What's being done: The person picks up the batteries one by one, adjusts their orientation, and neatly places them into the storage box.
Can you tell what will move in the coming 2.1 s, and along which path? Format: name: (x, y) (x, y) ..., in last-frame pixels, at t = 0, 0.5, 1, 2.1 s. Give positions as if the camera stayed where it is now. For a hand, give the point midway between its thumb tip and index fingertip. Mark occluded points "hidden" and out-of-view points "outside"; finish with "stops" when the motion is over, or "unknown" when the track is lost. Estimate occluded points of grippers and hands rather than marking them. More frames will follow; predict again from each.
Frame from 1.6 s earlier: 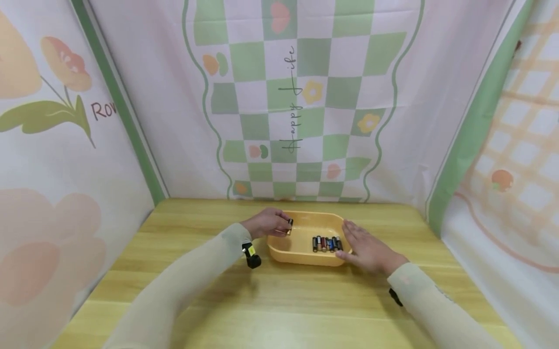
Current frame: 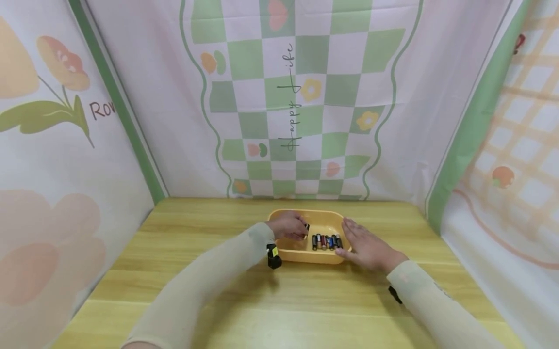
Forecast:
black and gold battery: (307, 232) (307, 235) (310, 241) (311, 242)
left hand: (319, 231) (315, 234) (320, 241) (322, 243)

